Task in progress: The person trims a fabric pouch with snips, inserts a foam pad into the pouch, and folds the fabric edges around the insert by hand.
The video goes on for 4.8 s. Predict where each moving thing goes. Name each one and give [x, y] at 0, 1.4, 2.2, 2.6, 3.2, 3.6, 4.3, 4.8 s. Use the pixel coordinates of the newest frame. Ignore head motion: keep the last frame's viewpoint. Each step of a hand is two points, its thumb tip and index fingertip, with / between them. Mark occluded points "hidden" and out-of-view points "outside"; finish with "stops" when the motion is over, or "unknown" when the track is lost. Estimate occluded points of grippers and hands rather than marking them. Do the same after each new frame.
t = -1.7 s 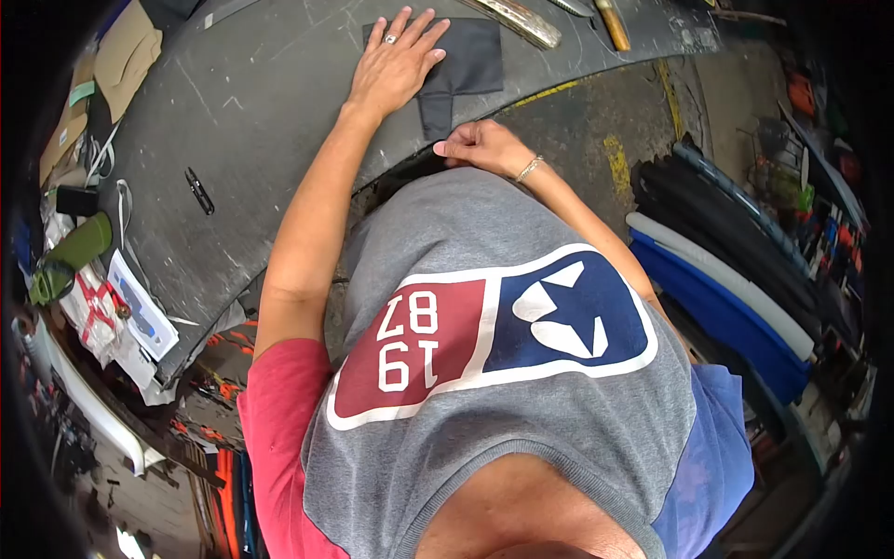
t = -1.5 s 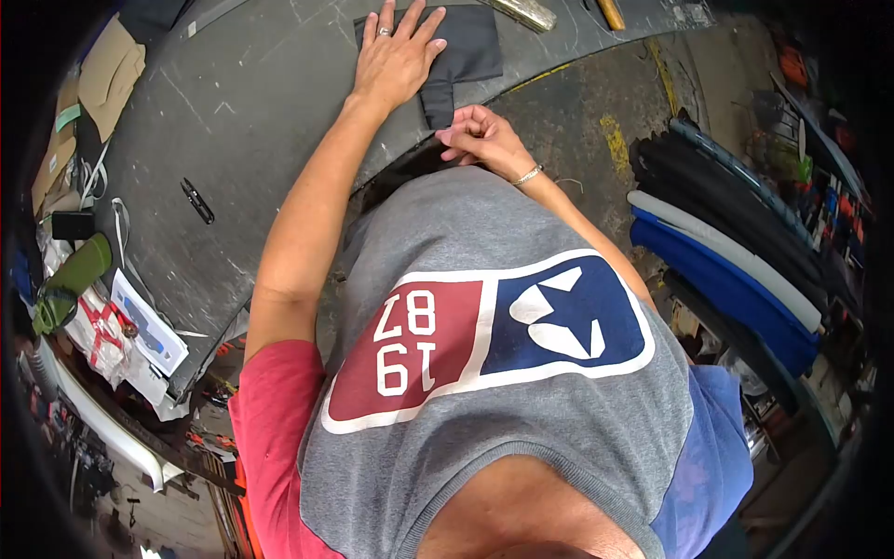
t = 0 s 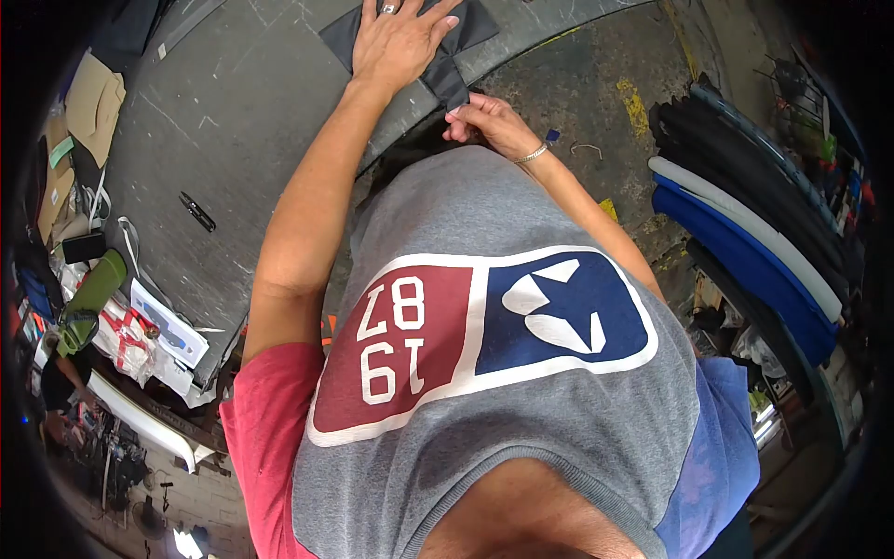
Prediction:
black fabric pouch with narrow tab: [426, 42] [420, 45] [416, 29] [411, 17] outside outside hidden hidden
right hand: [454, 108]/[449, 119] [452, 49]/[448, 27] [452, 45]/[447, 9] outside outside outside outside outside

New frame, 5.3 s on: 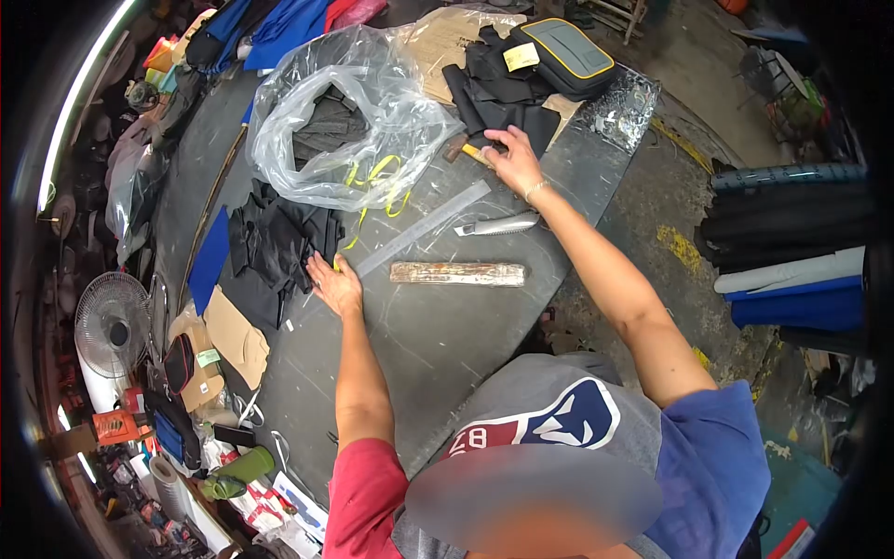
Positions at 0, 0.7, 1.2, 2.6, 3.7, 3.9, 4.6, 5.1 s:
black fabric pouch with wide tab: [514, 123] [448, 259] [416, 312] [425, 340] hidden hidden [426, 339] [436, 341]
silver cutting tool: [497, 225] [497, 225] [497, 225] [498, 334] [473, 342] [471, 342] [497, 346] [497, 352]
left hand: [338, 255]/[314, 252] [342, 258]/[313, 256] [406, 328]/[387, 316] [447, 364]/[440, 348] unknown
right hand: [483, 150]/[487, 136] [455, 342]/[450, 303] [464, 352]/[453, 338] [491, 352]/[488, 326] [468, 351]/[474, 339] [467, 351]/[474, 340] [501, 354]/[501, 344] [498, 360]/[507, 350]

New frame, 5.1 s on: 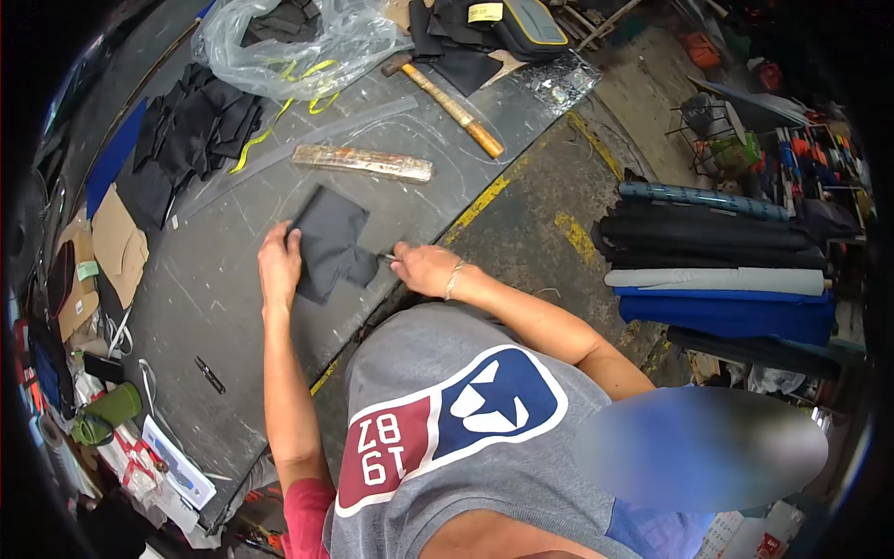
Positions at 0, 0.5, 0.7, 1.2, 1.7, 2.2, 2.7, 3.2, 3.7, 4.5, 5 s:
black fabric pouch with wide tab: [330, 243] [313, 259] [309, 252] [310, 251] [310, 250] [309, 251] [309, 253] [309, 246] [315, 240] [346, 234] [365, 242]
silver cutting tool: [395, 259] [402, 261] [379, 248] [364, 235] [364, 235] [363, 233] [370, 236] [431, 129] [443, 136] stops
left hand: [294, 235]/[275, 214] [305, 273]/[283, 254] [341, 251]/[332, 231] unknown
right hand: [396, 265]/[406, 259] [393, 268]/[406, 262] [376, 255]/[389, 246] [365, 242]/[375, 232] [363, 240]/[375, 231] [364, 239]/[373, 228] [370, 240]/[378, 229] [417, 135]/[430, 130] [401, 224]/[396, 227] [377, 261]/[366, 246] [370, 286]/[377, 272]

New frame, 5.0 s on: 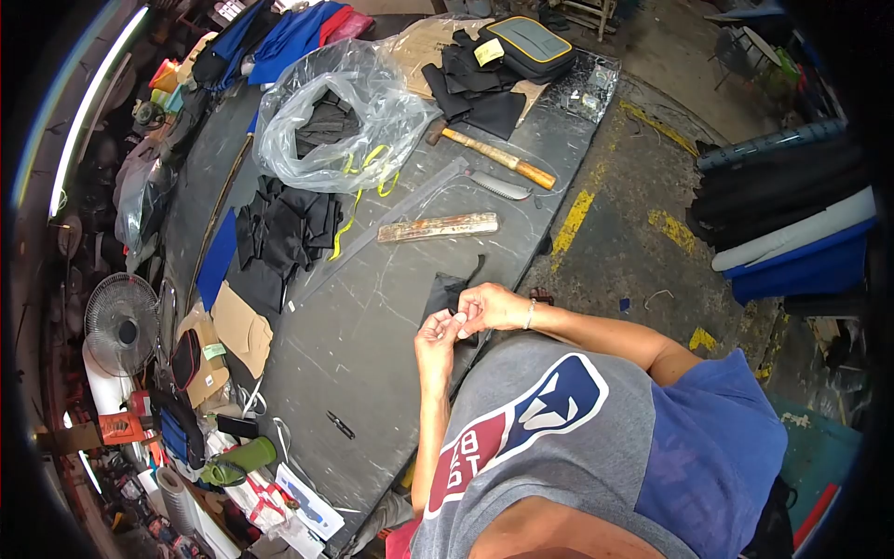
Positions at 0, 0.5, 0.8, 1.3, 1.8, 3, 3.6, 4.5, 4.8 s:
black fabric pouch with wide tab: [450, 298] [443, 298] [441, 301] [423, 305] [414, 308] [462, 341] [452, 365] [456, 308] [453, 322]
left hand: [459, 316]/[453, 311] [440, 320]/[441, 319] [430, 330]/[430, 323] [422, 324]/[415, 314] [415, 323]/[425, 314] [444, 303]/[455, 310] [470, 298]/[479, 314] [395, 326]/[417, 330] [399, 331]/[423, 333]
right hand: [462, 334]/[466, 320] [455, 323]/[459, 313] [456, 333]/[455, 328] [449, 306]/[440, 297] [432, 300]/[429, 299] [460, 338]/[454, 345] [467, 349]/[448, 365] [443, 351]/[452, 342] [444, 361]/[441, 341]

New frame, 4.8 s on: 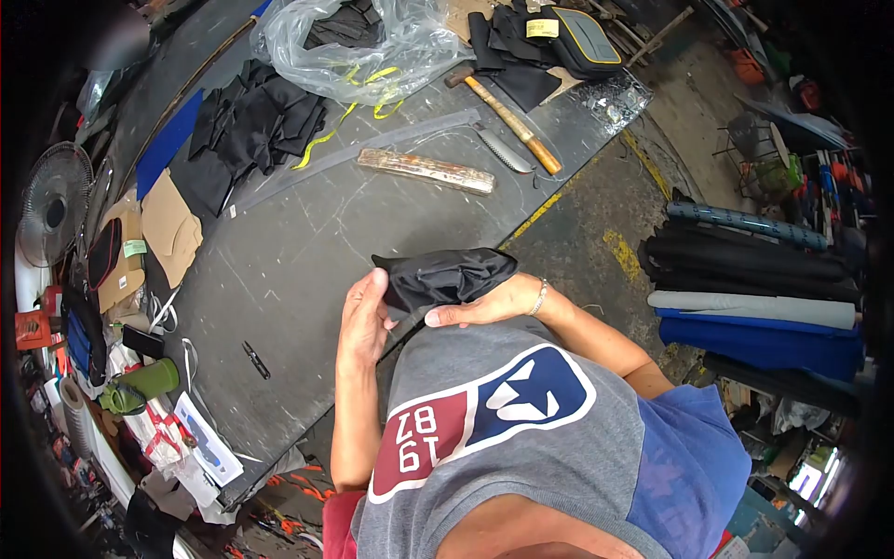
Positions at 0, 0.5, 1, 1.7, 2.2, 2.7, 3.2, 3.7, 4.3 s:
black fabric pouch with wide tab: [441, 277] [417, 265] [440, 284] [415, 264] [409, 244] [399, 226] [370, 308] [372, 334] [413, 287]
left hand: [374, 269]/[399, 280] [371, 269]/[377, 258] [426, 304]/[420, 291] [367, 262]/[383, 270] [377, 232]/[384, 271] [386, 262]/[394, 255] [360, 339]/[366, 325] [357, 368]/[356, 351] [371, 271]/[384, 278]
right hand: [428, 319]/[419, 294] [472, 286]/[448, 255] [487, 246]/[489, 272] [438, 235]/[438, 214] [436, 207]/[432, 198] [457, 180]/[456, 187] [397, 274]/[401, 265] [397, 295]/[411, 312] [455, 282]/[452, 275]

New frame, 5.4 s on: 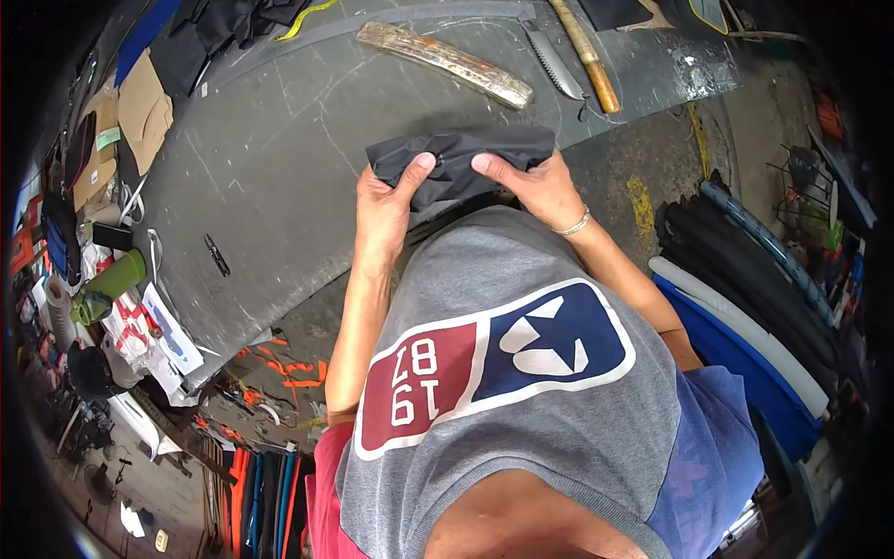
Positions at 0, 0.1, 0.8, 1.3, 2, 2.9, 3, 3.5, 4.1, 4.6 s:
black fabric pouch with wide tab: [458, 159] [458, 158] [507, 140] [472, 140] [468, 150] [454, 152] [451, 157] [441, 156] [435, 167] [468, 172]
left hand: [428, 160]/[421, 148] [428, 159]/[420, 147] [402, 325]/[403, 322] [410, 344]/[411, 341] [405, 335]/[405, 331] [403, 331]/[401, 326] [404, 329]/[402, 324] [402, 328]/[401, 323] [368, 252]/[364, 246] [455, 134]/[437, 145]
right hand: [476, 162]/[483, 144] [482, 156]/[495, 140] [531, 148]/[529, 142] [497, 144]/[494, 138] [493, 152]/[492, 146] [479, 160]/[475, 149] [477, 161]/[470, 145] [471, 154]/[464, 141] [452, 164]/[458, 150] [464, 175]/[456, 157]

